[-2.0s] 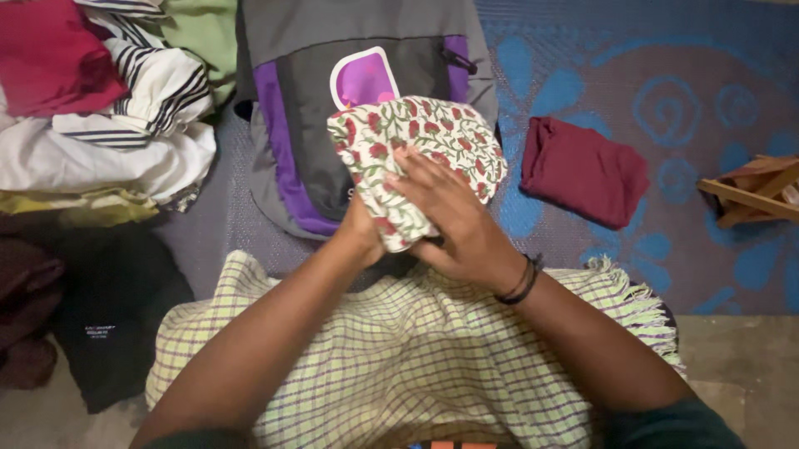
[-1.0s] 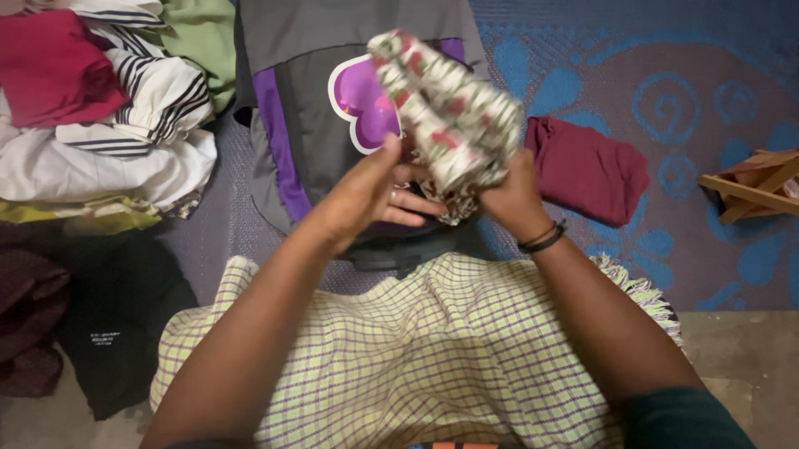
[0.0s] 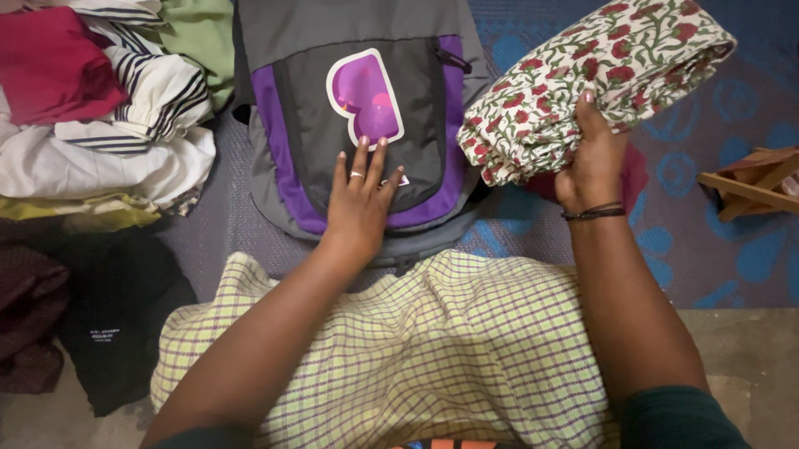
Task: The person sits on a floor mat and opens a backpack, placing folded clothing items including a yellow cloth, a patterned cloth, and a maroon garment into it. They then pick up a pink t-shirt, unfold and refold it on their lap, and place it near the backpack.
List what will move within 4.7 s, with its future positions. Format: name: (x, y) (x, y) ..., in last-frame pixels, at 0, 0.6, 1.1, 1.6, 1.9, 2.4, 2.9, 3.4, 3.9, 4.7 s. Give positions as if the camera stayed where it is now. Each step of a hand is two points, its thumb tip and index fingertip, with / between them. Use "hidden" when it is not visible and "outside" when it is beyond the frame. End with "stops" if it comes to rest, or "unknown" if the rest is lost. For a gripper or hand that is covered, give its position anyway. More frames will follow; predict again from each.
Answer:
white and red floral cloth: (589, 87) (627, 95) (376, 188) (373, 183) (370, 181) (362, 180) stops
folded maroon garment: (630, 175) (630, 175) (630, 175) (630, 175) (630, 175) (630, 175) (630, 175) (579, 166) (556, 127) (667, 83)
grey and purple backpack: (360, 110) (327, 106) (220, 87) (159, 82) (140, 98) (181, 101) (247, 96) (253, 107) (227, 122) (216, 126)
left hand: (380, 207)/(399, 165) (323, 109)/(326, 101) (309, 96)/(309, 60) (341, 130)/(344, 90) (330, 117)/(310, 78) (335, 123)/(321, 104) (340, 121)/(325, 102) (328, 105)/(309, 91) (328, 102)/(308, 81) (321, 101)/(311, 84)
right hand: (584, 94)/(597, 72) (639, 119)/(689, 100) (399, 209)/(371, 186) (403, 193)/(388, 156) (418, 219)/(400, 163) (411, 224)/(389, 178) (472, 178)/(466, 163) (529, 210)/(565, 152) (553, 130)/(576, 110) (668, 135)/(737, 92)

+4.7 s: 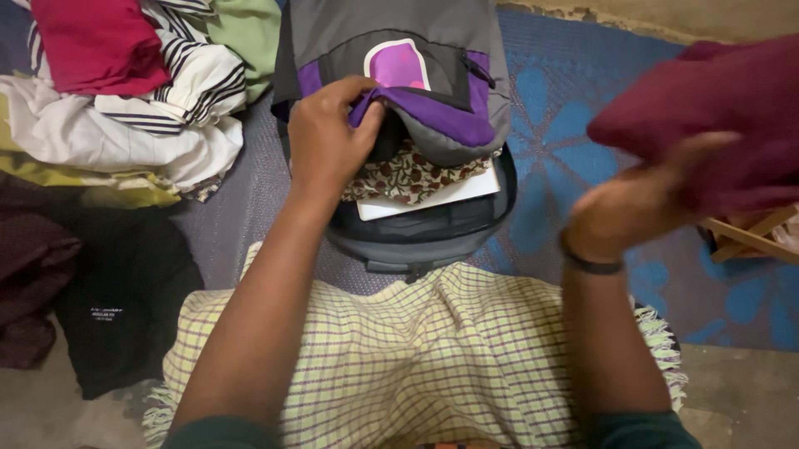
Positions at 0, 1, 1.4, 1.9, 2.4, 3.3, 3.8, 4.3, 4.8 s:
folded maroon garment: (712, 118) (413, 168) (388, 174) (350, 172) hidden hidden hidden hidden hidden
grey and purple backpack: (399, 100) (403, 96) (400, 90) (385, 85) (388, 89) (391, 92) (398, 109) stops
left hand: (381, 100)/(374, 83) (403, 118)/(398, 94) (411, 121)/(408, 93) (411, 122)/(406, 93) (416, 130)/(410, 103) (426, 161)/(426, 127) (418, 233)/(417, 186) (407, 187)/(400, 160) (375, 153)/(358, 136)
right hand: (712, 165)/(775, 133) (399, 191)/(410, 141) (373, 209)/(375, 153) (417, 165)/(416, 134) (405, 175)/(403, 143) (434, 205)/(430, 162) (515, 183)/(527, 157) (427, 211)/(438, 153) (430, 212)/(433, 153)

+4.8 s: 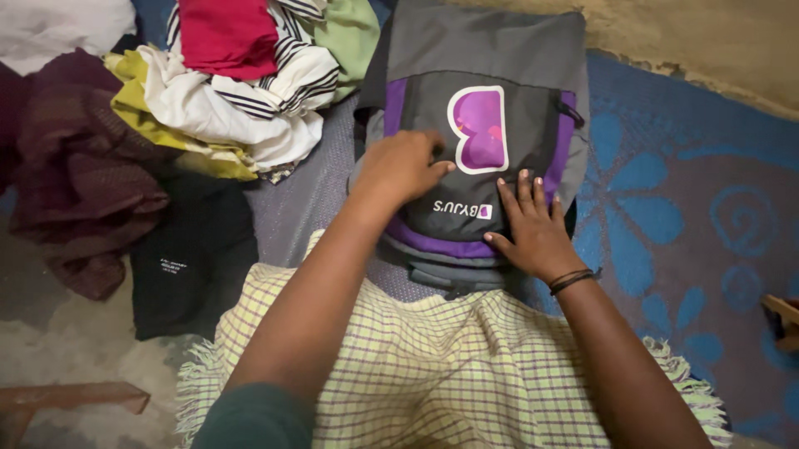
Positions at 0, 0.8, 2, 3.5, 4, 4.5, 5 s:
grey and purple backpack: (477, 135) (481, 131) (478, 131) (581, 124) (567, 122) (565, 118) (587, 119)
pink t-shirt: (228, 35) (228, 35) (228, 35) (228, 35) (228, 35) (225, 31) (424, 48)
left hand: (452, 168)/(439, 150) (449, 153)/(436, 134) (405, 147)/(356, 151) (529, 223)/(520, 234) (238, 83)/(201, 51) (226, 46)/(210, 38) outside
right hand: (487, 236)/(503, 179) (486, 234)/(505, 178) (482, 242)/(502, 176) (598, 202)/(622, 159) (576, 207)/(609, 157) (578, 207)/(609, 156) (549, 197)/(611, 124)

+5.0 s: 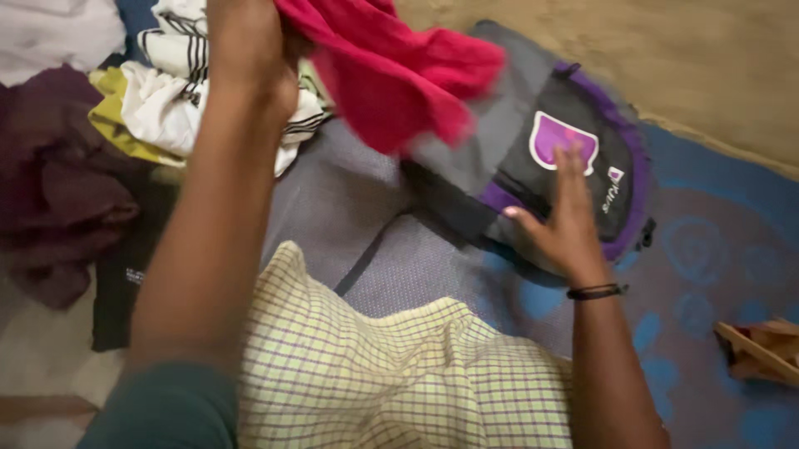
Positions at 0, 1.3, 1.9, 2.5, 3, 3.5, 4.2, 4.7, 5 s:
pink t-shirt: (387, 69) (403, 201) (450, 214) (470, 226) (467, 257) (454, 210) (439, 205) (477, 216) (495, 203)
left hand: outside (354, 105)/(365, 125) (456, 199)/(444, 180) (484, 220)/(487, 177) (469, 222)/(487, 214) (423, 157)/(444, 151) (389, 126)/(407, 125) (278, 136)/(290, 111) (338, 88)/(355, 107)
right hand: (509, 212)/(561, 145) (474, 254)/(488, 225) (546, 194)/(537, 216) (577, 215)/(568, 230) (539, 259)/(551, 227) (620, 195)/(626, 197) (538, 243)/(540, 225) (795, 267)/(766, 242) (732, 216)/(713, 207)

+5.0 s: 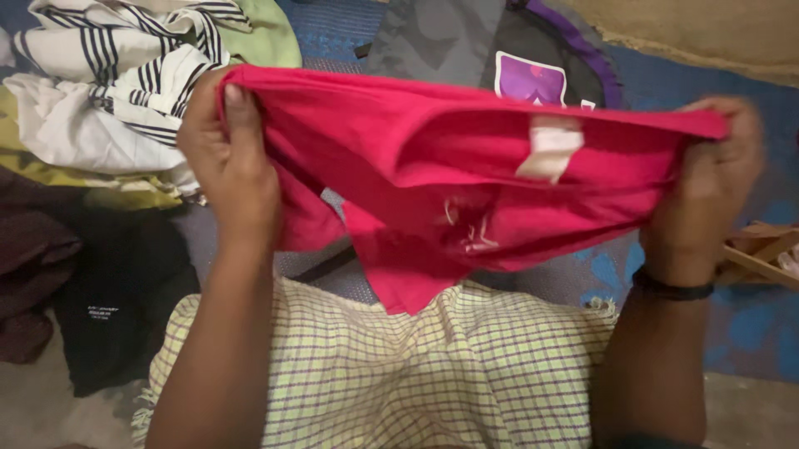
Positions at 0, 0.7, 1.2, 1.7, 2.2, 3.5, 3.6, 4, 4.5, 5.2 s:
pink t-shirt: (449, 175) (448, 178) (452, 158) (332, 143) (312, 140) (408, 210) (408, 215) (401, 236) (394, 241) (399, 244)
left hand: (230, 80)/(262, 97) (365, 180)/(327, 133) (300, 119)/(305, 72) (302, 152)/(291, 110) (249, 135)/(244, 65) (276, 121)/(275, 111) (292, 133)/(285, 121) (299, 140)/(296, 131) (335, 156)/(319, 138) (362, 157)/(343, 123)
right hand: (705, 140)/(684, 133) (646, 134)/(648, 125) (770, 133)/(769, 108) (430, 272)/(423, 204) (423, 246)/(425, 227) (666, 139)/(675, 151) (637, 146)/(654, 156) (501, 192)/(515, 175) (457, 252)/(460, 223) (458, 217)/(462, 214)

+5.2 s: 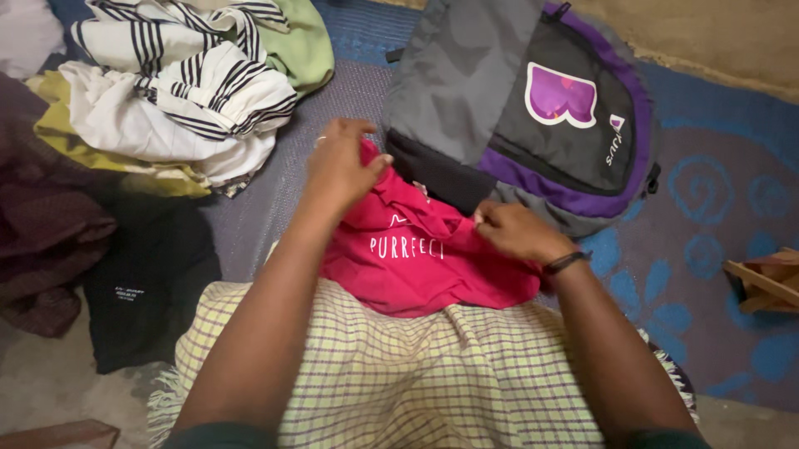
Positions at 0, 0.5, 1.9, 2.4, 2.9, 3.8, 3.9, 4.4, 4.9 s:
left hand: (390, 161)/(373, 127) (430, 243)/(444, 211) (457, 232)/(443, 218) (452, 229)/(448, 215) (447, 191)/(440, 175) (446, 185)/(437, 169) stops
right hand: (478, 227)/(481, 224) (465, 234)/(467, 226) (463, 217)/(467, 214) (465, 217)/(469, 215) (476, 219)/(480, 208) stops

